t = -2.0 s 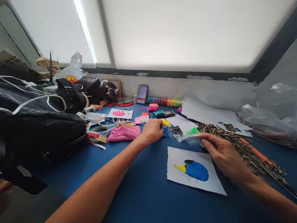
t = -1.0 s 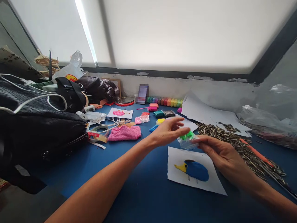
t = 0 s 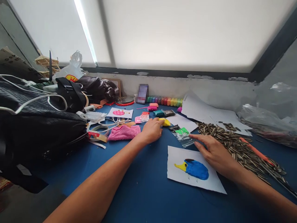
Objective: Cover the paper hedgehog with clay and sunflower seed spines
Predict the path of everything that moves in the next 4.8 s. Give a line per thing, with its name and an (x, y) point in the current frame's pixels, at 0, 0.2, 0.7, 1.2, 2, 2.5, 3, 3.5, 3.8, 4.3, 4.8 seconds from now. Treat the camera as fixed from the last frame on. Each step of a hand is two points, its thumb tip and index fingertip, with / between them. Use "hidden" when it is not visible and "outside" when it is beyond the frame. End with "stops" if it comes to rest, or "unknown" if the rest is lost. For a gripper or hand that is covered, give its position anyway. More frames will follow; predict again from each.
bag of yellow clay: (165, 123) (165, 122) (166, 123) (187, 123) (195, 139) (194, 141) (193, 142) (194, 144) (195, 145) stops
left hand: (160, 129)/(163, 121) (158, 127)/(162, 123) (161, 125)/(163, 121) (187, 118)/(194, 122) (199, 142)/(201, 144) (204, 141)/(199, 147) (202, 142)/(198, 149) (202, 141)/(199, 151) (203, 140)/(199, 153) (198, 144)/(198, 152) (202, 146)/(196, 153)
right hand: (194, 141)/(188, 136) (195, 141)/(189, 134) (196, 142)/(191, 135) (208, 136)/(202, 132) (205, 144)/(202, 148) (203, 146)/(201, 149) (201, 147)/(200, 149) (206, 147)/(203, 147) (206, 147)/(200, 144) (202, 151)/(198, 146) (200, 151)/(200, 151)

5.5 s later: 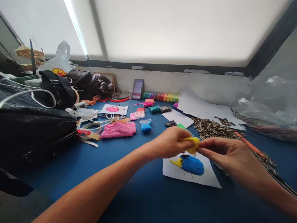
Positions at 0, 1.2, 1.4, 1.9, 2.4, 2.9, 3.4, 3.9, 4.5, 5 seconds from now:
bag of yellow clay: (192, 145) (174, 130) (167, 130) (166, 130) (189, 139) (188, 140) (188, 140) (175, 125) (164, 125) (155, 125)
left hand: (196, 145)/(193, 151) (179, 130)/(176, 130) (170, 128)/(168, 127) (168, 130)/(168, 124) (196, 138)/(195, 135) (194, 137)/(193, 135) (199, 134)/(192, 133) (179, 121)/(179, 120) (166, 128)/(169, 129) (152, 126)/(150, 128)
right hand: (195, 149)/(193, 147) (199, 143)/(204, 148) (196, 148)/(201, 153) (198, 148)/(192, 148) (204, 142)/(202, 141) (202, 143)/(195, 139) (200, 143)/(195, 135) (200, 140)/(195, 129) (191, 138)/(184, 135) (188, 139)/(181, 136)

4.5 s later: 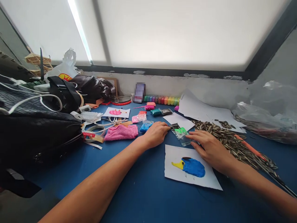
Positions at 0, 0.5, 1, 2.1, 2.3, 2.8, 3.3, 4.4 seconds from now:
bag of yellow clay: (165, 126) (157, 125) stops
bag of blue clay: (146, 126) hidden hidden (184, 137) (184, 139) (185, 138) (186, 141) (186, 145)
left hand: (166, 131)/(170, 131) (153, 129)/(152, 131) (148, 127)/(153, 126) (190, 136)/(190, 134) (189, 137)/(191, 135) (191, 135)/(191, 136) (195, 138)/(192, 141) (206, 145)/(195, 145)
right hand: (191, 141)/(184, 137) (189, 141)/(181, 139) (189, 143)/(184, 140) (194, 139)/(192, 146) (192, 141)/(192, 146) (192, 139)/(195, 147) (194, 142)/(197, 142) (196, 144)/(193, 142)

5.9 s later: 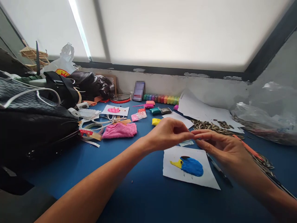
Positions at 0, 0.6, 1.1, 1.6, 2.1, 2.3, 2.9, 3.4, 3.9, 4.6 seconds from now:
left hand: (192, 134)/(189, 137) (197, 143)/(192, 146) (201, 145)/(196, 152) (209, 146)/(197, 150) (207, 140)/(194, 144) (196, 132)/(185, 140) (196, 132)/(192, 138) (199, 132)/(184, 140) (200, 135)/(187, 139) (205, 139)/(196, 155)
right hand: (196, 141)/(191, 139) (194, 143)/(191, 141) (191, 144)/(192, 140) (191, 146)/(192, 143) (198, 138)/(194, 142) (198, 138)/(194, 141) (196, 142)/(193, 148) (207, 133)/(212, 156) (200, 139)/(201, 146) (195, 147)/(192, 144)

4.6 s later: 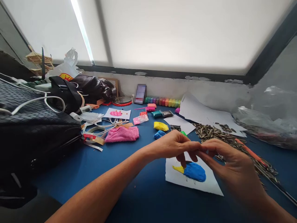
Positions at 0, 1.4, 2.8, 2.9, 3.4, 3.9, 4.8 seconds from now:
bag of green clay: (183, 133) (183, 133) (183, 133) (183, 133) (183, 133) (183, 133) (187, 140)
paper with clay hedgehog: (192, 172) (185, 169) (191, 172) stops
left hand: (206, 146)/(198, 161) (167, 157)/(172, 156) (167, 151)/(169, 152) (166, 152)/(169, 153) (168, 148)/(172, 150) (172, 148)/(176, 150) (179, 143)/(187, 144)
right hand: (196, 153)/(194, 150) (184, 168)/(170, 167) (209, 157)/(202, 157) (211, 159)/(203, 158) (207, 163)/(199, 161) (209, 161)/(202, 158) (221, 165)/(225, 174)

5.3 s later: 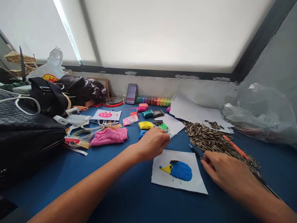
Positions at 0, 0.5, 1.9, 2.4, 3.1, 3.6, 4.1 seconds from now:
striped sunflower seed: hidden hidden (187, 161) (175, 162) (172, 164) stops
left hand: (166, 141)/(165, 145) (164, 149)/(167, 152) (166, 150)/(168, 152) (165, 153)/(170, 154) (164, 153)/(176, 155) stops
right hand: (204, 161)/(209, 169) (206, 146)/(205, 149) (191, 162)/(185, 161) (185, 164)/(177, 167) (183, 166)/(176, 169) stops

